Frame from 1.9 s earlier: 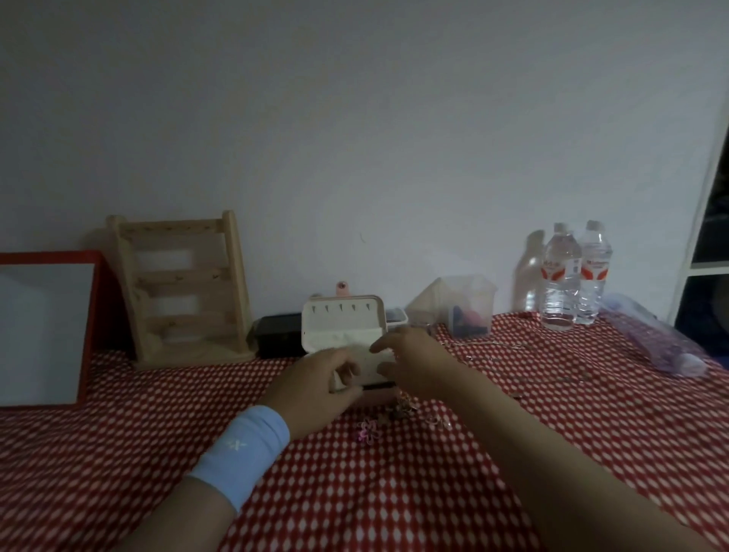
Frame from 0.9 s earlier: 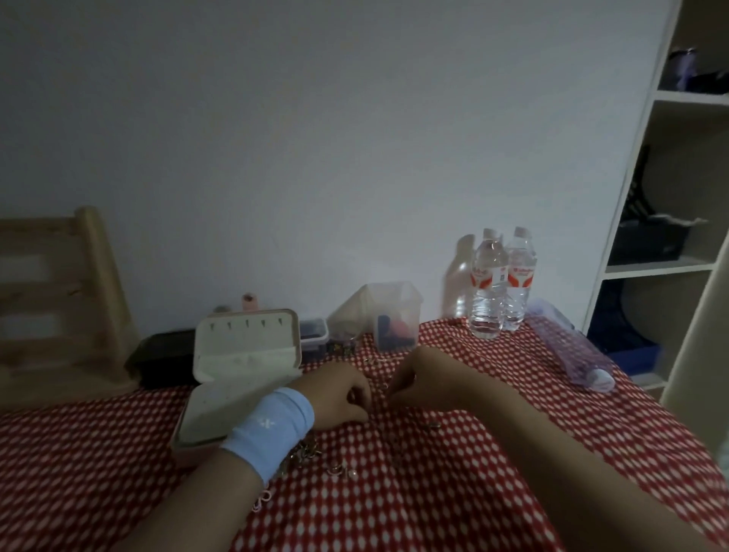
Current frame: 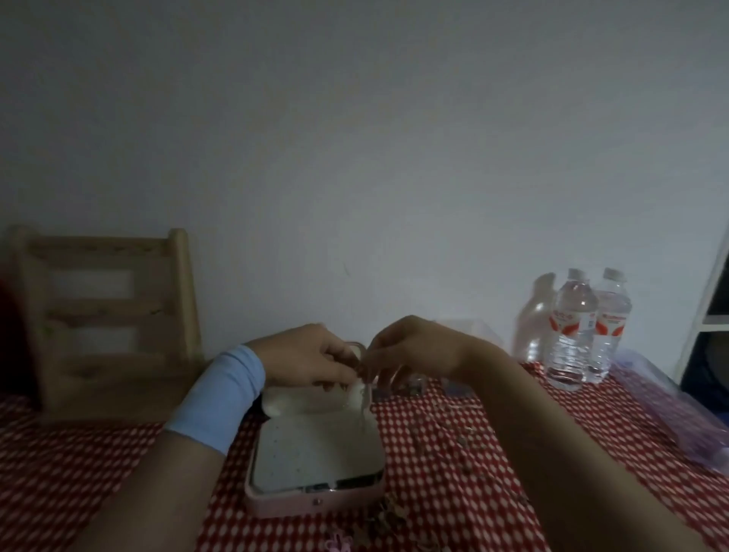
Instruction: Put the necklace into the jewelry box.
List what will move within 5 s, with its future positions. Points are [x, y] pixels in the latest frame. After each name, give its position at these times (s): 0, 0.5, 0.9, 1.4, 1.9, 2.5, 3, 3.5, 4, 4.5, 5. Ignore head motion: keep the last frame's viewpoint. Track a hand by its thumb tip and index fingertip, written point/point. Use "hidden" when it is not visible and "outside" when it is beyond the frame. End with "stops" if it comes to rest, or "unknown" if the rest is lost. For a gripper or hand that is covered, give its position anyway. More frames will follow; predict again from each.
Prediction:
short sparkly silver chain necklace: [366, 393] [272, 368] [280, 344] [298, 351] [288, 353] [276, 359] [277, 364] [282, 368] [284, 361] [295, 350] [298, 365]
left hand: [357, 377]/[360, 374] [275, 328]/[271, 345] [247, 295]/[260, 301] [299, 348]/[312, 337] [289, 336]/[295, 344] [273, 344]/[271, 354] [278, 339]/[261, 360] [272, 358]/[269, 357] [272, 351]/[286, 350] [307, 359]/[310, 354] [295, 362]/[303, 352]
right hand: [368, 360]/[363, 370] [300, 336]/[315, 357] [313, 331]/[316, 350] [302, 333]/[303, 347] [298, 329]/[285, 343] [292, 348]/[289, 355] [304, 354]/[300, 369] [307, 365]/[307, 381] [295, 341]/[297, 357] [309, 322]/[307, 334] [318, 363]/[317, 361]

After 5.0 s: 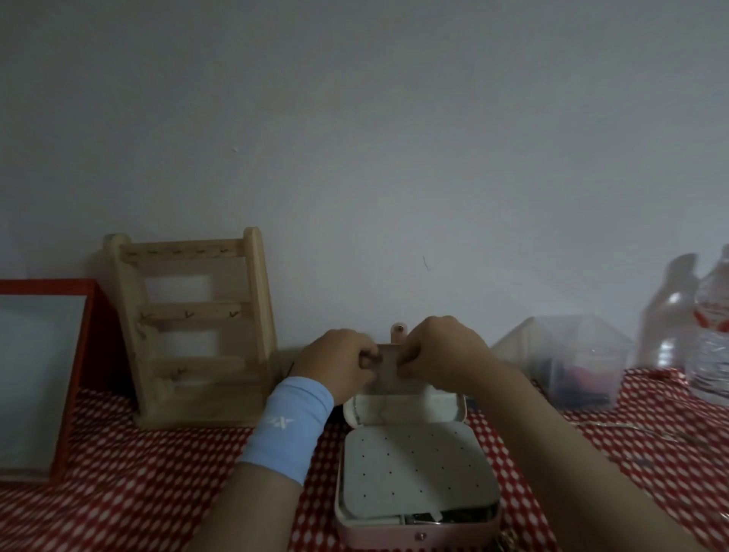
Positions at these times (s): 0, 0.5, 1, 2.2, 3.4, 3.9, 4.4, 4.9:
short sparkly silver chain necklace: [380, 370] [382, 391] [374, 375] [373, 392] [363, 379] stops
thin necklace with round pendant: hidden hidden hidden hidden [552, 472] [551, 479] [544, 417] [442, 351]
left hand: [375, 367]/[383, 356] [374, 393]/[366, 395] [374, 361]/[374, 361] [365, 382]/[380, 379] [534, 422]/[531, 422] [536, 469]/[520, 469] [525, 382]/[529, 394] [436, 320]/[444, 332]
right hand: [401, 367]/[399, 366] [391, 389]/[393, 383] [388, 367]/[395, 367] [393, 389]/[392, 365] [553, 473]/[549, 457] [557, 489]/[557, 477] [541, 387]/[532, 407] [443, 335]/[440, 346]

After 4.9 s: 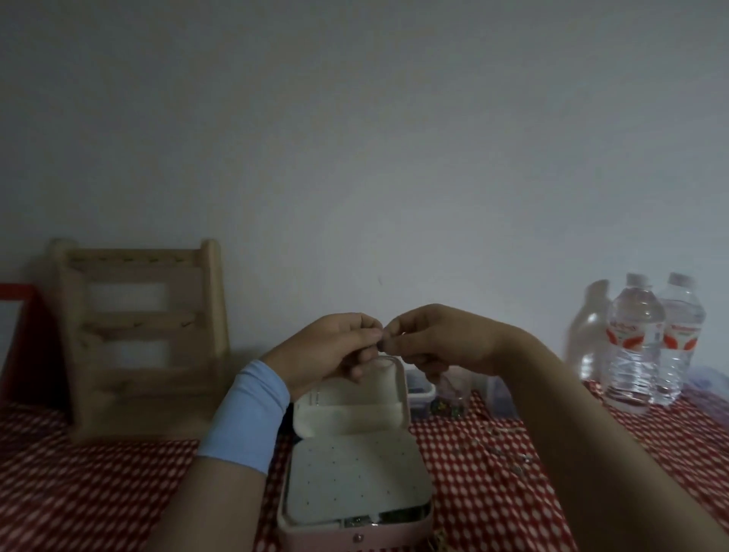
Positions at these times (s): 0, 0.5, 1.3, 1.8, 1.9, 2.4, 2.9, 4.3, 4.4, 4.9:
thin necklace with round pendant: [385, 362] [337, 370] [335, 379] [345, 385] [352, 388] [343, 389] [332, 387] [340, 396] [341, 398] [344, 389]
left hand: [381, 333]/[388, 344] [327, 338]/[309, 363] [270, 295]/[279, 345] [323, 329]/[336, 310] [330, 342]/[342, 323] [333, 332]/[340, 344] [323, 334]/[335, 349] [318, 368]/[307, 385] [319, 379]/[309, 389] [334, 370]/[334, 383]
right hand: [387, 347]/[385, 357] [355, 346]/[354, 367] [364, 318]/[358, 336] [350, 353]/[334, 356] [348, 341]/[334, 345] [341, 323]/[331, 330] [341, 342]/[331, 361] [357, 374]/[366, 386] [356, 391]/[367, 395] [352, 355]/[354, 359]

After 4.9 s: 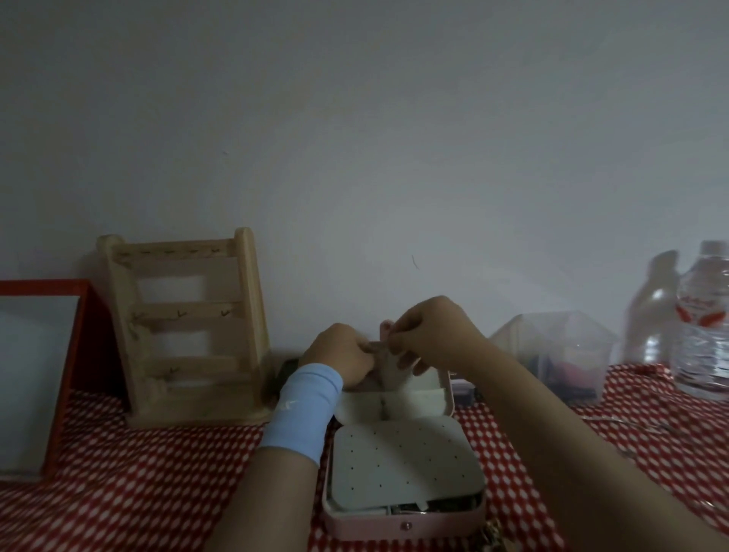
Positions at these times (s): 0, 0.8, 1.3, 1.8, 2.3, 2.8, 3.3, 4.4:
fine silver necklace with small charm: [632, 458] [632, 458] [632, 458] [632, 458] [632, 458] [598, 442] [584, 402] [499, 399]
left hand: [372, 356]/[372, 369] [363, 385]/[368, 383] [363, 384]/[374, 383] [365, 361]/[373, 362] [501, 390]/[498, 392] [543, 438]/[529, 423] [519, 377]/[523, 386] [444, 390]/[420, 394]
right hand: [390, 340]/[393, 344] [385, 397]/[399, 385] [396, 366]/[378, 369] [386, 374]/[375, 374] [534, 401]/[522, 400] [552, 422]/[552, 415] [523, 362]/[516, 373] [506, 390]/[501, 398]

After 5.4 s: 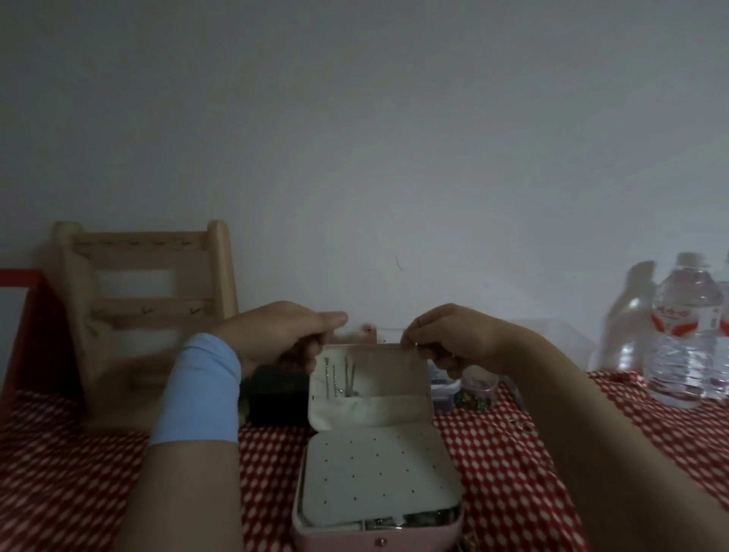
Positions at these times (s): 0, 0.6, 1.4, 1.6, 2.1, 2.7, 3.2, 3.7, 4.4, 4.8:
fine silver necklace with small charm: [382, 347] [363, 416] [390, 371] [364, 346] [390, 366] [385, 375] [386, 377] [371, 343] [372, 369] [376, 375]
left hand: [353, 318]/[329, 346] [384, 337]/[368, 367] [362, 324]/[349, 353] [341, 296]/[331, 325] [369, 303]/[389, 292] [376, 328]/[378, 345] [368, 315]/[375, 332] [356, 305]/[356, 314] [350, 350]/[342, 373] [355, 379]/[344, 394]
right hand: [412, 339]/[406, 355] [388, 359]/[375, 367] [383, 325]/[373, 338] [401, 307]/[389, 320] [381, 340]/[382, 354] [372, 324]/[382, 326] [369, 331]/[369, 336] [389, 320]/[386, 331] [388, 347]/[399, 364] [396, 378]/[410, 385]

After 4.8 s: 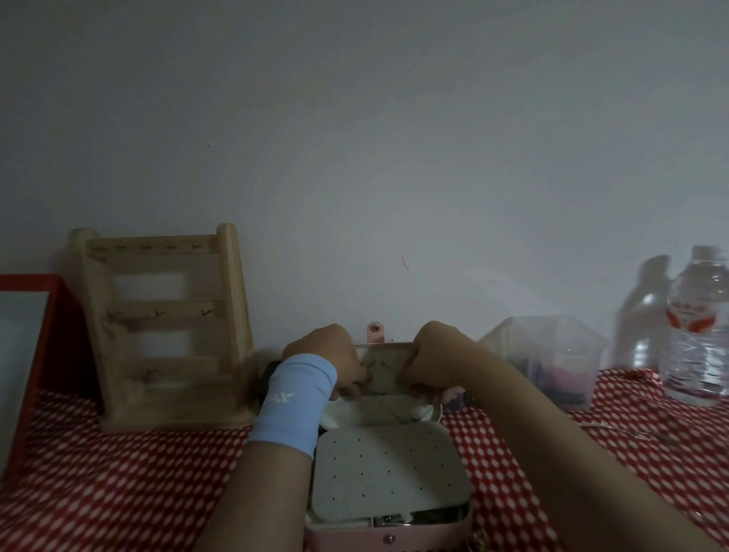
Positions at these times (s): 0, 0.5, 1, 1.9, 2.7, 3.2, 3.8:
long pale silver chain necklace: [624, 431] [624, 431] [624, 431] [624, 431] [624, 431] [601, 428] [584, 404]
left hand: [363, 378]/[353, 392] [364, 368]/[366, 372] [370, 391]/[372, 391] [367, 382]/[365, 387] [530, 410]/[516, 416] [538, 430]/[519, 423] [477, 347]/[490, 363]
right hand: [403, 377]/[418, 384] [397, 362]/[394, 358] [396, 403]/[400, 380] [386, 384]/[371, 381] [563, 421]/[548, 411] [553, 426]/[548, 407] [489, 343]/[492, 377]

